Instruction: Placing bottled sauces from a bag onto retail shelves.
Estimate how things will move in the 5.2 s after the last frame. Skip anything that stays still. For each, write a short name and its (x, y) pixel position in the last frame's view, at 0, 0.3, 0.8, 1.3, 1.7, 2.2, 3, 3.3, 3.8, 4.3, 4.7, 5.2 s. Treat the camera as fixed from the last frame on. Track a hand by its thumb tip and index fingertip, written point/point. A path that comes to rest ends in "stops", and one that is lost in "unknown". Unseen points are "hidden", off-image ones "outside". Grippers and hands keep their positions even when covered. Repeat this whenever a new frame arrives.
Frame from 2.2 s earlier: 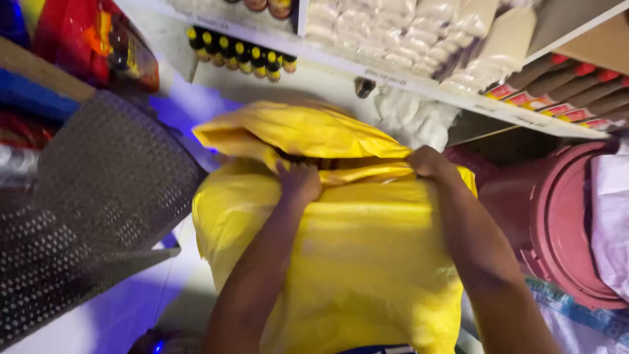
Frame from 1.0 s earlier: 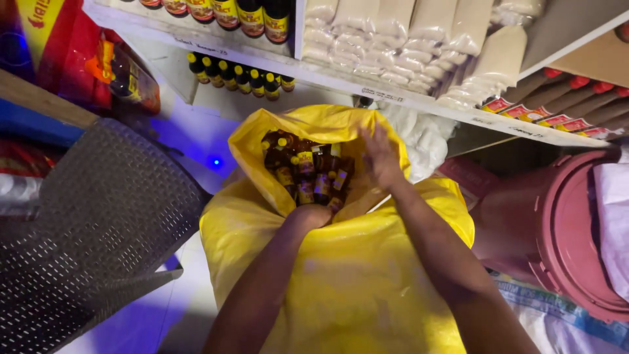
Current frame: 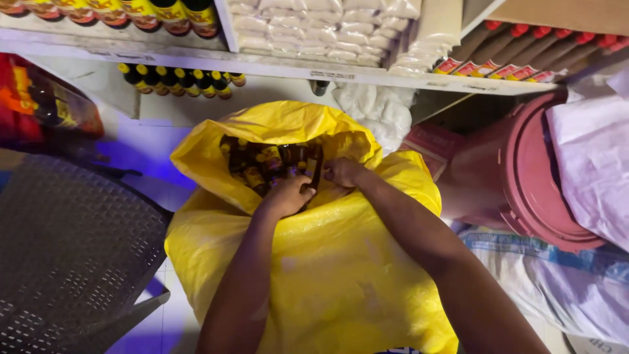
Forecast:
yellow woven sack: (310, 218) (310, 219) (306, 217) (296, 211) (299, 202) (308, 215) stops
left hand: (313, 193)/(311, 183) (312, 192)/(311, 182) (310, 193)/(311, 187) (322, 188)/(321, 189) (319, 188)/(321, 183) (302, 180)/(284, 159) (308, 163)/(301, 161) (298, 173)/(301, 162) (293, 176)/(302, 170) (292, 169)/(292, 162) (296, 175)/(298, 165) (295, 175)/(296, 164)
right hand: (323, 175)/(324, 169) (324, 175)/(325, 168) (322, 178)/(326, 173) (309, 156)/(308, 154) (306, 153)/(307, 150) (297, 168)/(299, 162) (313, 182)/(316, 174) (315, 183)/(315, 165) (311, 192)/(308, 179) (300, 199)/(306, 177) (300, 199)/(312, 171) (300, 200)/(313, 173)

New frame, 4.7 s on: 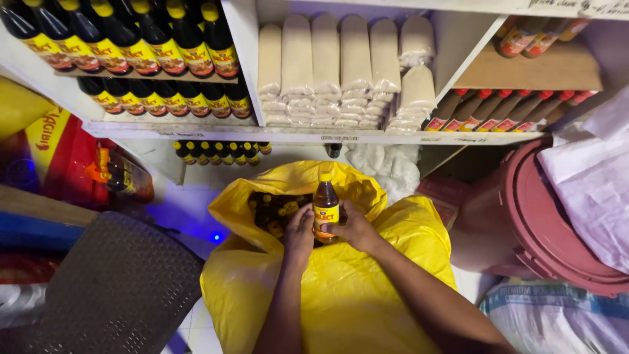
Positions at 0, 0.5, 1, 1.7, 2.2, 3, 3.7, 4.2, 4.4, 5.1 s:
yellow-capped sauce bottle: (326, 209) (326, 208) (325, 209) (323, 206) outside outside outside outside outside hidden
left hand: (313, 212)/(315, 204) (312, 212)/(312, 204) (313, 214)/(313, 204) (316, 217)/(311, 203) outside outside outside outside outside (305, 166)/(306, 168)
right hand: (317, 230)/(326, 207) (317, 231)/(327, 209) (314, 232)/(324, 212) (323, 228)/(323, 204) (301, 12)/outside outside outside outside outside (310, 146)/(305, 147)

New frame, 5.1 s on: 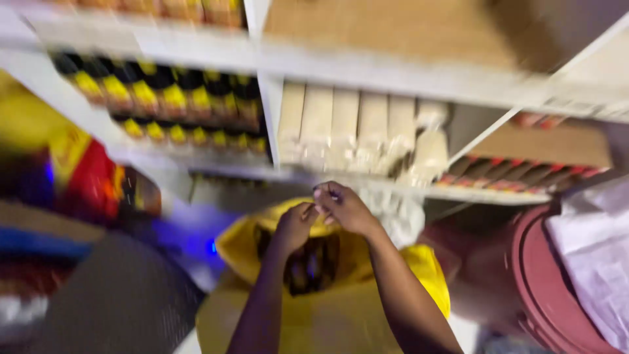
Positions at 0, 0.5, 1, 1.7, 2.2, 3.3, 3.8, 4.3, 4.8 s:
yellow woven sack: (324, 290) (324, 290) (324, 290) (310, 262) (328, 291) stops
left hand: (316, 212)/(317, 211) (315, 248)/(316, 242) (319, 232)/(319, 226) (319, 231)/(311, 223) (319, 235)/(311, 233) (336, 252)/(321, 249) (329, 249)/(312, 244) (306, 247)/(309, 240) (309, 248)/(311, 242)
right hand: (322, 195)/(317, 193) (313, 219)/(312, 219) (318, 244)/(319, 241) (322, 177)/(321, 179) (322, 248)/(317, 229) (325, 255)/(325, 248) (320, 264)/(323, 238) stops

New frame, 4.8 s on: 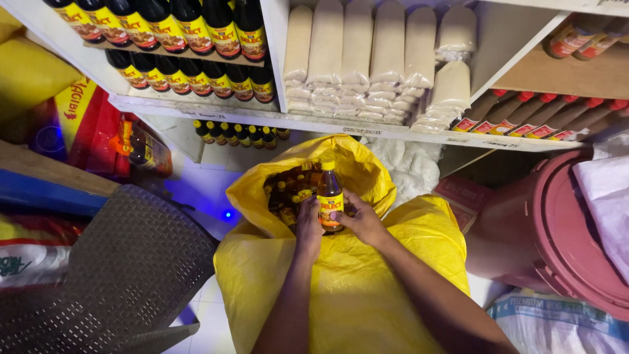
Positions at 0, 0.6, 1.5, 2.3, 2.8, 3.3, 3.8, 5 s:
yellow-capped sauce bottle: (330, 199) (330, 197) (327, 164) outside outside outside outside outside
left hand: (317, 200)/(319, 195) (316, 198)/(318, 195) (312, 167)/(312, 162) outside outside outside outside outside
right hand: (328, 219)/(334, 189) (331, 218)/(335, 189) (331, 193)/(334, 161) outside outside outside outside outside

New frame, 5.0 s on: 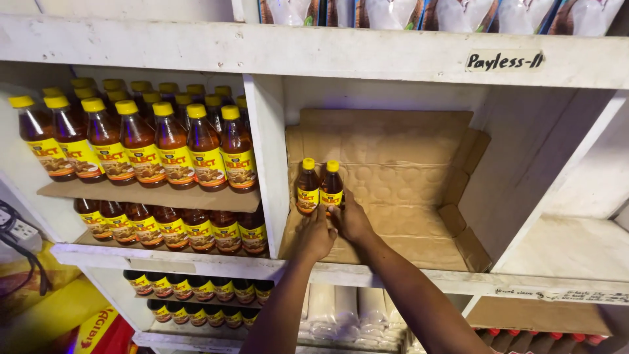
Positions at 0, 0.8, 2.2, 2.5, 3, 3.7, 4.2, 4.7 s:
left hand: (334, 231)/(321, 208) (336, 234)/(319, 208) (333, 236)/(322, 209) (334, 236)/(322, 208) (326, 227)/(322, 208) outside outside outside
right hand: (327, 208)/(339, 188) (331, 213)/(340, 197) (352, 197)/(348, 198) (341, 210)/(339, 201) (343, 206)/(344, 200) outside outside outside

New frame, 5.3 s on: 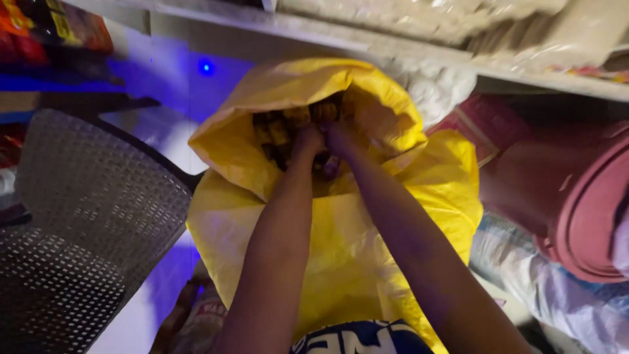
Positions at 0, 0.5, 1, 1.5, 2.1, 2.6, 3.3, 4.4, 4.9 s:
yellow-capped sauce bottle: hidden hidden hidden hidden (317, 119) (329, 134) (334, 167) (333, 171) (344, 188)
left hand: (328, 141)/(319, 133) (307, 123)/(304, 124) (308, 128)/(306, 134) (312, 121)/(306, 121) (323, 124)/(322, 124) (339, 149)/(333, 140) (337, 194)/(331, 169) (334, 203)/(324, 174) (340, 226)/(327, 181)
right hand: (323, 141)/(323, 133) (319, 133)/(318, 121) (315, 130)/(311, 109) (315, 135)/(306, 123) (320, 128)/(322, 126) (330, 143)/(335, 122) (342, 185)/(338, 161) (330, 205)/(332, 168) (364, 222)/(356, 174)

